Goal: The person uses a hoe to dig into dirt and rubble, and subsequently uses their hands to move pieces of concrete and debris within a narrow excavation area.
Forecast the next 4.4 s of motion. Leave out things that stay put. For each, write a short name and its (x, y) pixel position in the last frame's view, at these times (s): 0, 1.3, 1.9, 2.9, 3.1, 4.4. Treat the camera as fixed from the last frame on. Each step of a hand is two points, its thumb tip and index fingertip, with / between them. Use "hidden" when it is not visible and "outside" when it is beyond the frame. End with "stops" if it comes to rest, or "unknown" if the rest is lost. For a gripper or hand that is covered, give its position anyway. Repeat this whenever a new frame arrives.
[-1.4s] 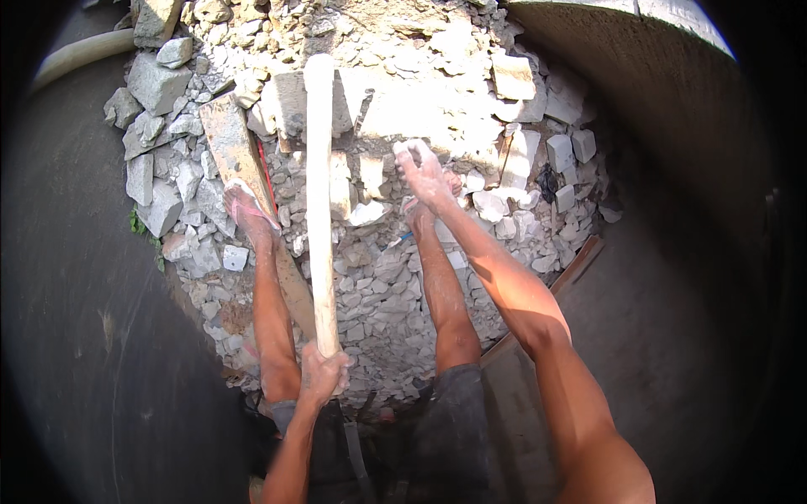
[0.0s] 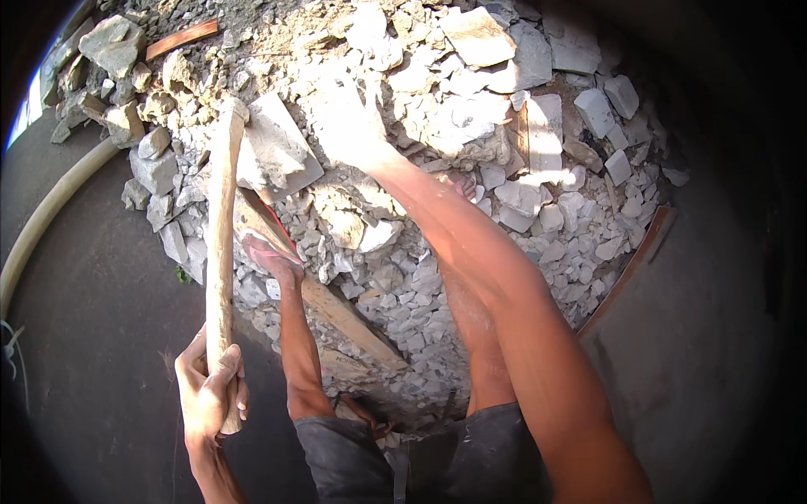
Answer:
wooden-handled hoe: (223, 214) (216, 227) (220, 236) (379, 60) (432, 120) (391, 295)
small pale concrete piece: (347, 101) (556, 70) hidden hidden hidden hidden
left hand: (232, 348)/(233, 339) (222, 350)/(215, 330) (247, 356)/(240, 330) (405, 215)/(383, 195) (451, 287)/(431, 271) (387, 414)/(374, 402)
right hand: (325, 122)/(320, 91) (567, 76)/(582, 72) (364, 198)/(351, 177) (350, 8)/(356, 13) (417, 90)/(421, 97) (367, 296)/(376, 295)

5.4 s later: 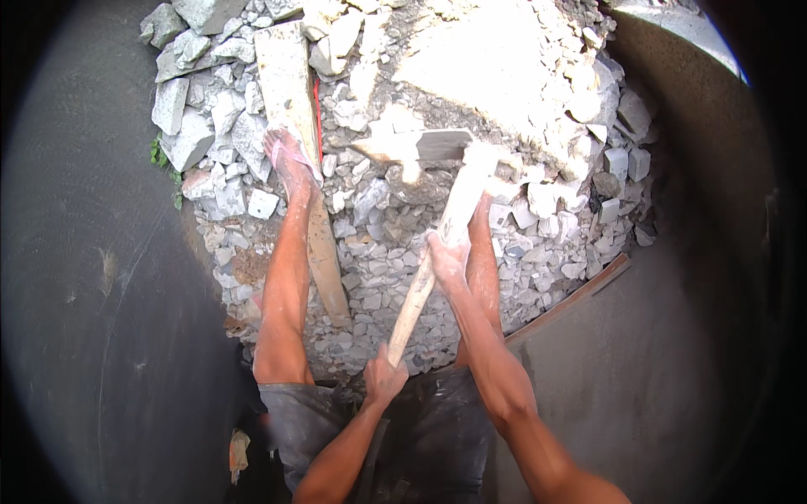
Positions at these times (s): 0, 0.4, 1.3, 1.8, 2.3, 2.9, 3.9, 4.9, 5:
wooden-handled hoe: (444, 233) (403, 102) (273, 89) (229, 98) (208, 95) (218, 98) (205, 91) stops
flat grey concrete slab: hidden hidden hidden hidden outside (640, 115) hidden hidden hidden
left hand: (398, 363)/(385, 352) (374, 236)/(360, 221) (221, 283)/(207, 229) (179, 267)/(166, 215) (162, 251)/(153, 193) (164, 258)/(139, 204) (226, 217)/(207, 174) unknown
right hand: (429, 233)/(441, 226) (416, 67)/(416, 73) outside unknown

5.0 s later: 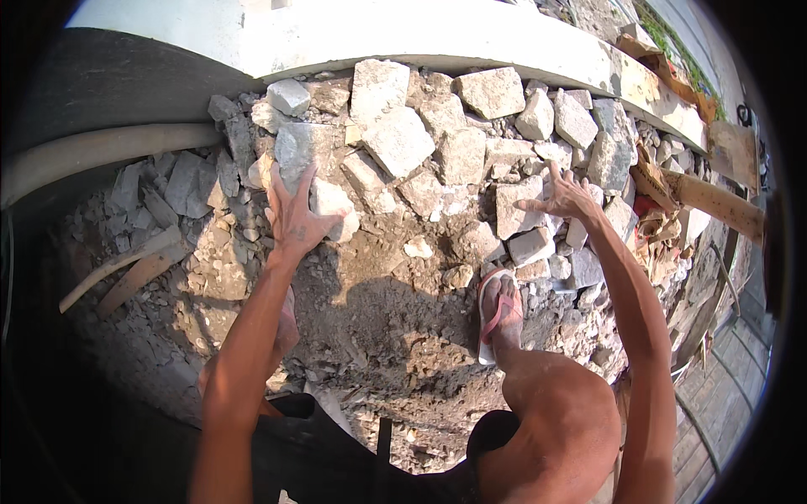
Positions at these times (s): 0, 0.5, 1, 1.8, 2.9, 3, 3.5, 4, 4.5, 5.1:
long grey concrete block: (296, 151) (316, 141) (309, 152) (241, 351) hidden hidden hidden hidden hidden hidden
angular concrete chunk: (520, 207) (526, 209) (512, 218) (265, 289) hidden hidden hidden hidden hidden hidden
whitish concrete chunk: (334, 208) (334, 208) (334, 208) (334, 208) (334, 208) (334, 208) (338, 225) (301, 304) hidden hidden
small rectangular concrete block: (531, 246) (531, 246) (531, 246) (531, 246) (531, 246) (531, 246) (566, 208) (457, 194) hidden hidden
left hand: (338, 214)/(307, 162) (366, 205)/(334, 174) (349, 179)/(285, 173) (243, 369)/(253, 346) (330, 277)/(320, 269) (348, 264)/(328, 256) (375, 219)/(317, 234) (311, 312)/(312, 295) (258, 468)/(252, 458) (404, 172)/(379, 126)
right hand: (517, 206)/(541, 177) (534, 214)/(539, 166) (535, 209)/(533, 166) (278, 266)/(266, 211) (559, 192)/(559, 161) (558, 197)/(560, 167) (575, 208)/(583, 176) (467, 139)/(454, 133) (326, 370)/(308, 348) (530, 143)/(549, 95)

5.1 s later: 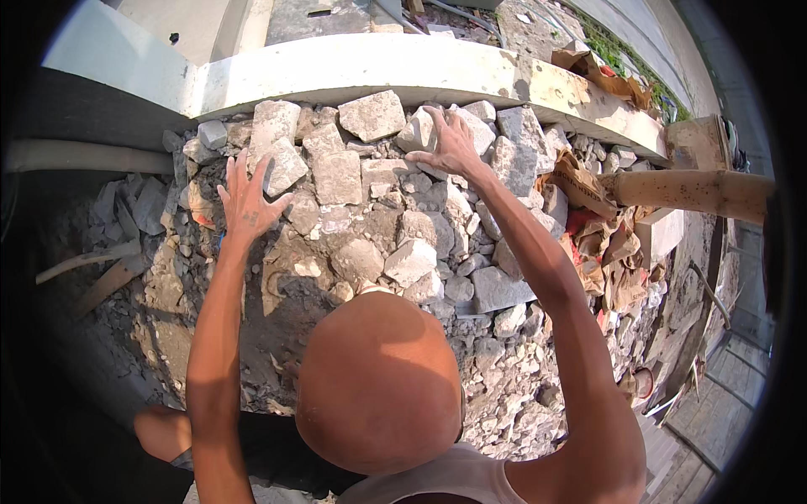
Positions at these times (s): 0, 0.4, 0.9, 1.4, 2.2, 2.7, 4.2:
square concrete block: (282, 166) (272, 171) (270, 177) (279, 172) (265, 175) (149, 244) hidden
wedge-shaped concrete chunk: (419, 131) (419, 135) (373, 205) (378, 196) (418, 154) (349, 145) hidden
left hand: (279, 193)/(257, 156) (334, 184)/(324, 146) (333, 183)/(321, 153) (329, 179)/(322, 155) (317, 186)/(296, 151) (150, 250)/(157, 246) (287, 197)/(263, 172)
right hand: (410, 158)/(429, 109) (408, 158)/(419, 111) (377, 201)/(370, 144) (385, 217)/(375, 152) (421, 160)/(424, 119) (361, 141)/(373, 118) (358, 268)/(364, 224)

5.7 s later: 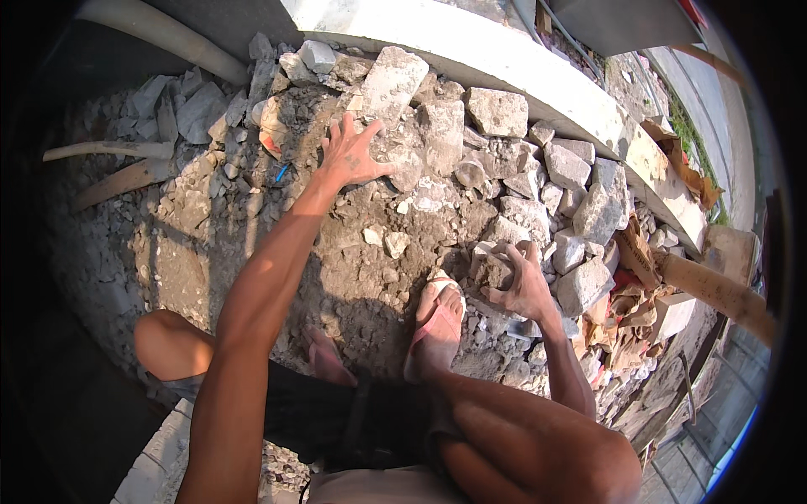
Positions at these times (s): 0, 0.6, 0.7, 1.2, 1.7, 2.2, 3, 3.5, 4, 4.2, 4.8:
dirty brownish concrete block: (493, 267) (432, 183) (439, 181) (449, 177) (434, 159) hidden hidden hidden hidden hidden hidden
dirty flat concrete fragment: (366, 157) (340, 157) (337, 165) (367, 161) (317, 218) hidden hidden hidden hidden hidden hidden
large rough concrete block: (391, 83) (391, 83) (391, 83) (391, 83) (391, 83) (391, 83) (387, 82) (397, 98) (478, 177) (458, 149) (432, 139)
small dirty concrete lump: hidden hidden hidden hidden hidden hidden hidden (358, 160) (362, 146) (353, 158) (337, 191)
left hand: (395, 173)/(383, 125) (354, 181)/(355, 150) (352, 187)/(349, 152) (379, 188)/(370, 146) (311, 236)/(289, 202) (87, 417)/(76, 408) (348, 138)/(331, 113) (369, 158)/(344, 151) (393, 135)/(360, 141) (368, 164)/(338, 158) (375, 210)/(346, 189)
right hand: (491, 294)/(499, 249) (434, 180)/(430, 151) (435, 183)/(429, 147) (448, 179)/(438, 151) (435, 166)/(422, 139) (181, 323)/(154, 276) (391, 113)/(359, 73) (440, 121)/(393, 75) (498, 219)/(504, 154) (482, 191)/(482, 124) (462, 169)/(432, 111)

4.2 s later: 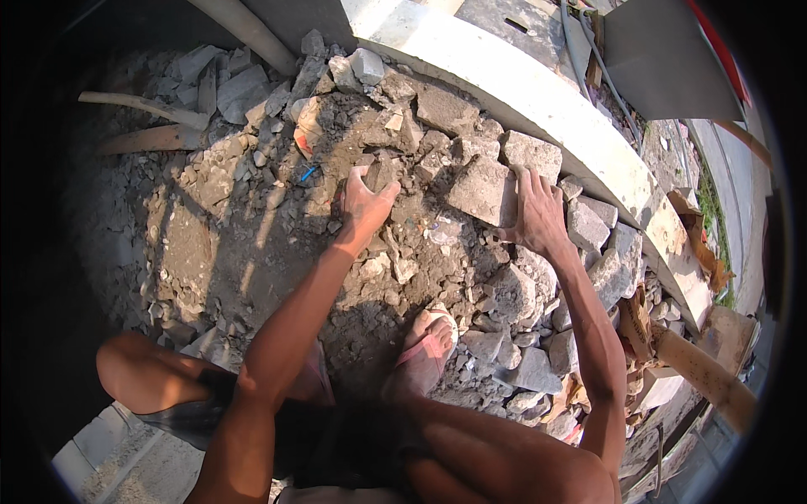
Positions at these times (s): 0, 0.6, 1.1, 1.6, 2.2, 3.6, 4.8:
large rough concrete block: (484, 190) (467, 172) (511, 205) (42, 321) hidden hidden hidden
small dirty concrete lump: (380, 175) (357, 203) (298, 238) hidden hidden hidden hidden
rough grey concrete chunk: hidden hidden hidden hidden (516, 270) (520, 305) (516, 315)
left hand: (393, 185)/(366, 171) (390, 231)/(367, 204) (310, 234)/(297, 227) (72, 368)/(77, 374) (255, 258)/(256, 251) (443, 210)/(449, 188) (434, 237)/(439, 201)
right hand: (499, 235)/(513, 168) (484, 209)/(467, 145) (511, 188)/(524, 168) (136, 326)/(126, 255) (452, 222)/(453, 209) (516, 331)/(538, 266) (516, 314)/(520, 272)

